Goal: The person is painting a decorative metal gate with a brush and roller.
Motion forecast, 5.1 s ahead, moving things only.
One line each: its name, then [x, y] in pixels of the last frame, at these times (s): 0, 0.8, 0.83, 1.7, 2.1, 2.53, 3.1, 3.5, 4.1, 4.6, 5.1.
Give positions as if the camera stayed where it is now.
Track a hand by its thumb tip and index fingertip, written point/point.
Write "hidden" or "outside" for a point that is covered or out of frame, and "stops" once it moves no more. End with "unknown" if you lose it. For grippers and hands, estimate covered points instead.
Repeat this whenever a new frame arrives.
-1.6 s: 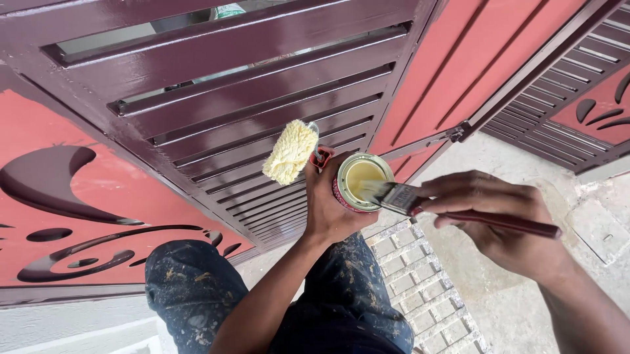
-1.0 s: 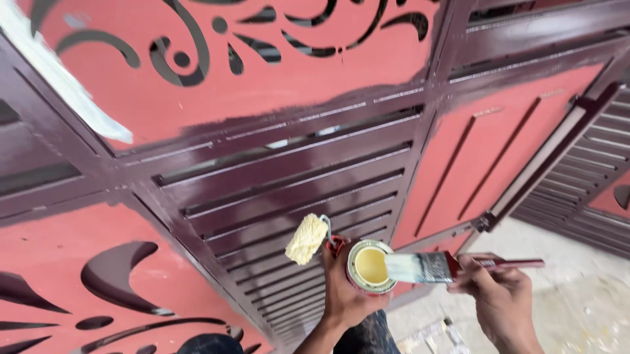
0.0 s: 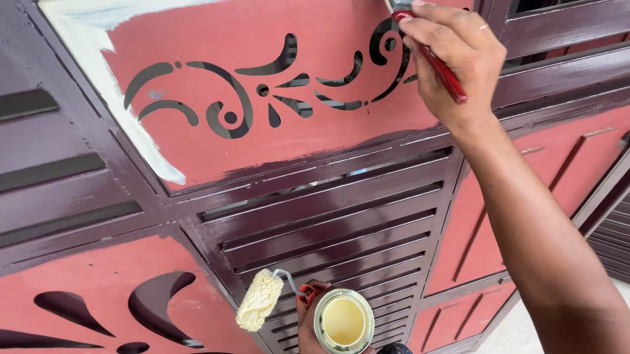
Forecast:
red-handled paintbrush: [409, 27] [334, 37] [338, 35] [423, 14] [464, 4] [346, 51] [300, 39] [332, 34] [410, 15] [476, 1] [504, 12]
small can of cream paint: [344, 322] [343, 328] [341, 329] [342, 324] [344, 323] [346, 327] [334, 333] [336, 335] [338, 330] [339, 327] [334, 322]
mini paint roller: [264, 298] [261, 302] [261, 302] [261, 299] [263, 297] [267, 300] [253, 311] [256, 310] [258, 304] [260, 300] [256, 294]
left hand: [373, 341]/[352, 304] [343, 317]/[339, 300] [343, 317]/[338, 300] [360, 330]/[338, 295] [351, 318]/[339, 294] [337, 308]/[337, 295] [326, 317]/[327, 305] [333, 322]/[333, 306] [332, 314]/[333, 302] [335, 308]/[331, 295] [326, 290]/[322, 291]
right hand: [408, 41]/[401, 30] [341, 49]/[330, 41] [344, 46]/[334, 39] [424, 15]/[413, 9] [460, 8]/outside [355, 56]/[349, 46] [305, 46]/[297, 38] [339, 40]/[330, 34] [411, 20]/[405, 16] [473, 9]/outside outside

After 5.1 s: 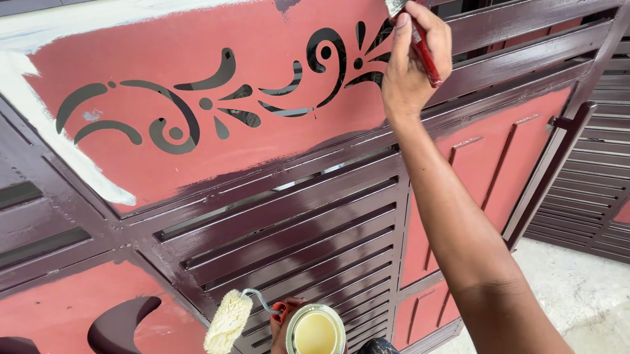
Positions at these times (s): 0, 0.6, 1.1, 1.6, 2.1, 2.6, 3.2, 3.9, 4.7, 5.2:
red-handled paintbrush: [414, 31] [411, 21] [392, 17] [361, 35] [351, 289] [309, 334] [330, 317] [334, 301] [239, 235] [166, 212]
small can of cream paint: [315, 332] [315, 334] [315, 336] [314, 337] [299, 349] outside outside [273, 348] outside outside
mini paint roller: [231, 320] [232, 322] [232, 323] [230, 322] [212, 352] outside outside [208, 349] outside outside
left hand: [303, 302]/[300, 303] [301, 304]/[297, 302] [300, 306]/[296, 303] [328, 339]/[314, 311] outside/[291, 323] outside/[271, 336] outside/[256, 336] outside/[259, 327] outside/[253, 342] outside
right hand: [402, 18]/[407, 6] outside/[396, 3] [387, 1]/[380, 5] [368, 31]/[362, 25] [348, 289]/[345, 282] [302, 348]/[296, 336] [332, 324]/[331, 318] [339, 300]/[338, 296] [237, 239]/[238, 231] [177, 209]/[156, 218]

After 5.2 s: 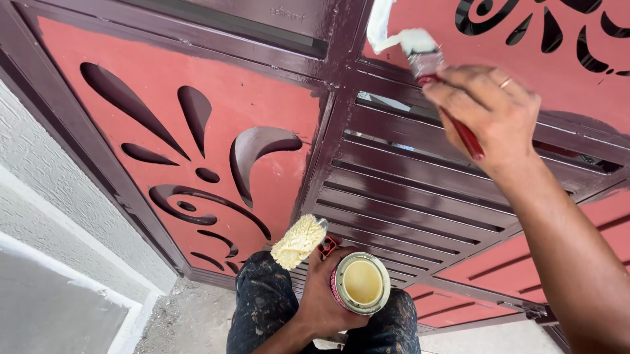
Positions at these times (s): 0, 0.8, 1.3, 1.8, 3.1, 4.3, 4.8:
red-handled paintbrush: [436, 90] [432, 90] [422, 84] [427, 70] [446, 74] [423, 84] [451, 84]
right hand: [440, 95]/[430, 89] [437, 104]/[424, 96] [432, 93]/[410, 86] [430, 72]/[415, 67] [432, 78]/[434, 73] [424, 87]/[417, 80] [451, 92]/[445, 83]

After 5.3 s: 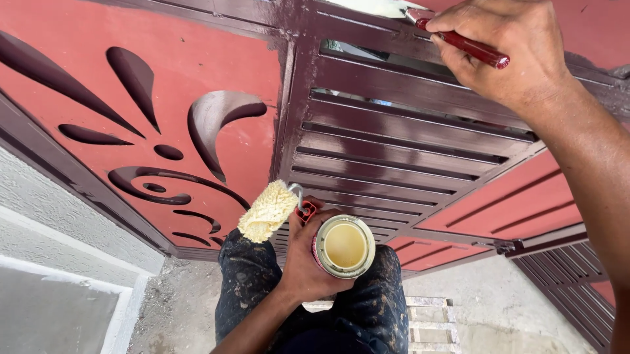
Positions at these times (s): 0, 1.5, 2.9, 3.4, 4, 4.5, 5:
red-handled paintbrush: [445, 32] [517, 84] [576, 103] [609, 119] [536, 238] [468, 241] [486, 264]
small can of cream paint: [344, 247] [348, 207] [354, 211] [358, 215] [377, 226] [382, 236] [382, 233]
mini paint roller: [272, 211] [264, 160] [275, 163] [280, 164] [307, 171] [323, 186] [323, 182]
left hand: [354, 276]/[344, 220] [362, 240]/[349, 187] [367, 245]/[361, 197] [371, 250]/[365, 201] [385, 255]/[381, 207] [388, 268]/[388, 215] [387, 264]/[385, 214]
right hand: [442, 39]/[440, 32] [511, 86]/[511, 77] [572, 103]/[573, 100] [592, 108]/[598, 113] [557, 242]/[548, 232] [449, 244]/[452, 236] [483, 269]/[487, 260]

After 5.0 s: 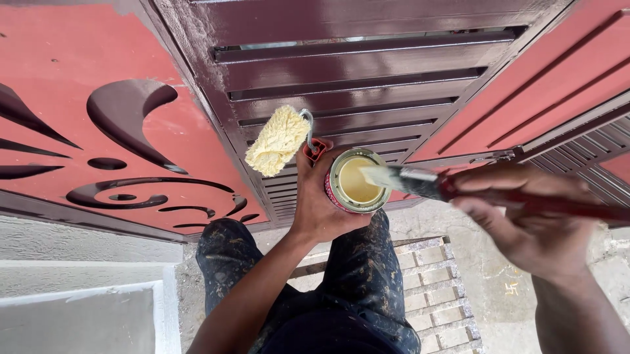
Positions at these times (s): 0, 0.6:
red-handled paintbrush: [468, 191] [443, 179]
small can of cream paint: [357, 181] [343, 176]
mini paint roller: [281, 141] [266, 135]
right hand: [465, 197]/[469, 185] [452, 182]/[453, 173]

